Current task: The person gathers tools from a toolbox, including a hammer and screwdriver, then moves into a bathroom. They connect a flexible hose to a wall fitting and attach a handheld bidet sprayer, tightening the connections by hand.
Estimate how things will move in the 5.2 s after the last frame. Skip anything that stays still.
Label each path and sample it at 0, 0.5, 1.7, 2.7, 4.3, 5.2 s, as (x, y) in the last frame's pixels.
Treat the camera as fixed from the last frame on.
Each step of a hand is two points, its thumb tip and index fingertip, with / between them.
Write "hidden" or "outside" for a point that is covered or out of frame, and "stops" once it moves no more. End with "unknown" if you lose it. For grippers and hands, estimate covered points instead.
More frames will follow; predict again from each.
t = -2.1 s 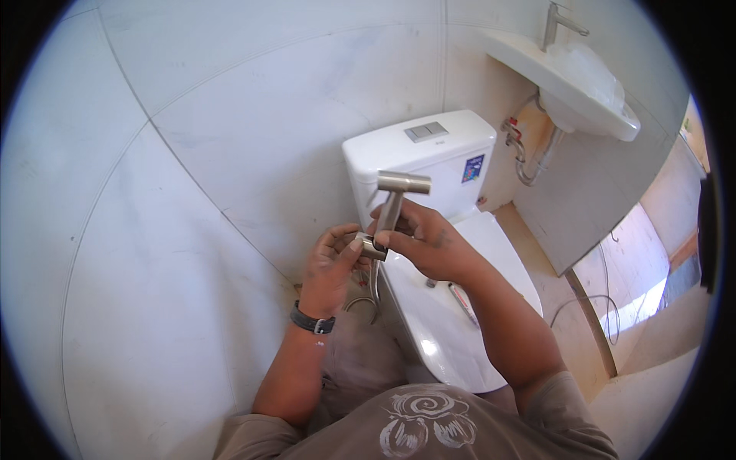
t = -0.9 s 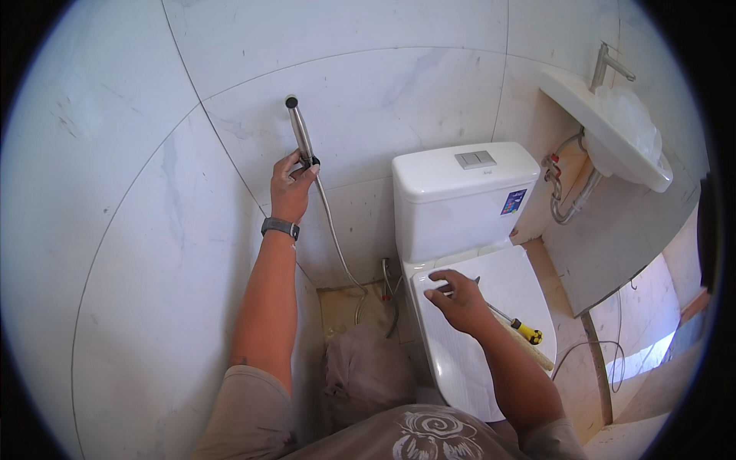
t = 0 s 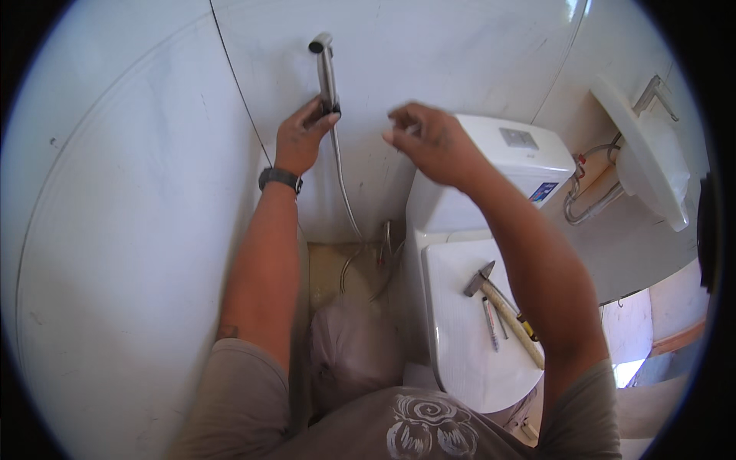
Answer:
steel handheld bidet sprayer with hose: (327, 76) (328, 72) (325, 71) (326, 66) (517, 249) (496, 256)
left hand: (337, 117)/(323, 99) (334, 119)/(325, 97) (323, 99)/(340, 98) (322, 99)/(334, 99) (314, 93)/(323, 107) (316, 95)/(326, 105)
right hand: (390, 136)/(397, 118) (331, 104)/(341, 95) (330, 108)/(336, 105) (325, 99)/(337, 100) (485, 258)/(507, 252) (489, 336)/(490, 328)

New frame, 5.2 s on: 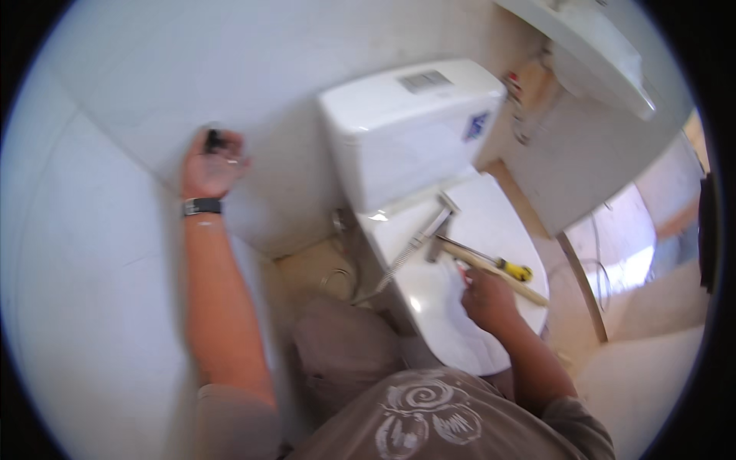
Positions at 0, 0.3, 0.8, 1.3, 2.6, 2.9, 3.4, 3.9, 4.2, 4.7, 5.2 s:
steel and black sprayer holder: (214, 140) (218, 135) (222, 135) (223, 134) (223, 132) (224, 132) (224, 130) (224, 130) (224, 130) (224, 130) (227, 142)
white marker pen: (463, 274) (473, 251) (266, 154) (248, 164) (214, 156) (214, 153) (213, 145) (214, 142) (214, 141) (214, 141) (220, 154)
left hand: (204, 127)/(216, 132) (209, 126)/(226, 131) (210, 126)/(226, 129) (208, 124)/(228, 127) (208, 125)/(228, 127) (208, 126)/(225, 128) (210, 126)/(227, 128) (210, 126)/(225, 129) (210, 126)/(225, 129) (209, 127)/(225, 129) (209, 140)/(230, 142)
right hand: (471, 291)/(470, 282) (472, 253)/(475, 251) (263, 161)/(264, 150) (258, 173)/(261, 169) (228, 180)/(213, 153) (228, 176)/(216, 152) (227, 167)/(215, 143) (230, 167)/(218, 143) (231, 168)/(219, 143) (232, 165)/(218, 142) (246, 180)/(225, 154)

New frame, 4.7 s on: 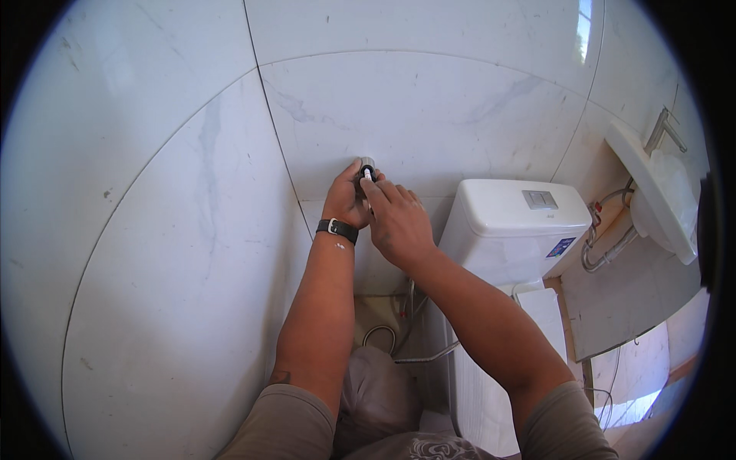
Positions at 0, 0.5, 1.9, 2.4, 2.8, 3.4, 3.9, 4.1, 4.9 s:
steel and black sprayer holder: (367, 169) (371, 184) (364, 166) (364, 166) (364, 166) (372, 202) (472, 276) (491, 304) (505, 331)
white marker pen: (369, 179) (377, 196) (365, 175) (366, 176) (364, 175) (377, 223) hidden hidden hidden
left hand: (354, 159)/(368, 169) (356, 173)/(374, 185) (352, 156)/(367, 164) (352, 156)/(367, 164) (352, 158)/(367, 166) (361, 195)/(377, 203) (482, 294)/(475, 267) (494, 320)/(488, 296) (506, 343)/(511, 318)
right hand: (373, 207)/(369, 181) (386, 228)/(379, 198) (371, 204)/(367, 177) (369, 201)/(366, 178) (365, 198)/(362, 177) (377, 244)/(376, 216) (477, 298)/(484, 290) (490, 318)/(498, 310) (497, 339)/(497, 322)

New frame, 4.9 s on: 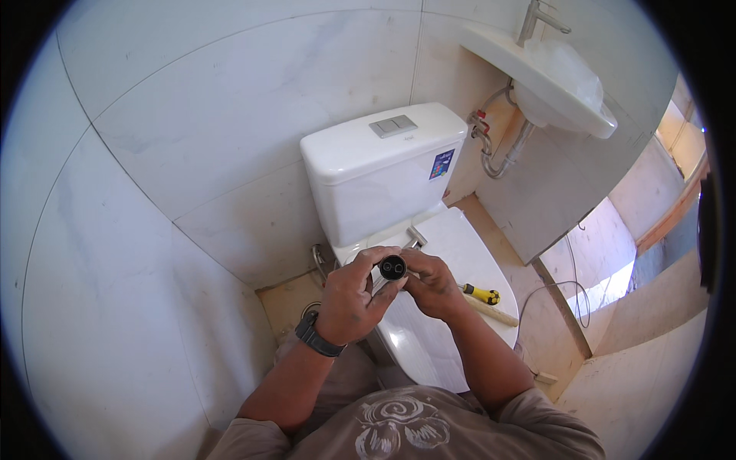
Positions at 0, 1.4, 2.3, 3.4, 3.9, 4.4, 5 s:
steel and black sprayer holder: (392, 269) (331, 251) (348, 257) (413, 314) stops
white marker pen: hidden (408, 297) (399, 305) (494, 330) (558, 393) hidden hidden
left hand: (398, 281)/(390, 254) (314, 243)/(328, 251) (332, 248)/(349, 255) (406, 326)/(405, 298) (381, 340)/(388, 294) (289, 298)/(292, 259) (458, 296)/(441, 268)
right hand: (395, 279)/(387, 263) (411, 305)/(409, 291) (395, 312)/(402, 304) (496, 344)/(497, 337) (552, 401)/(546, 407) outside outside

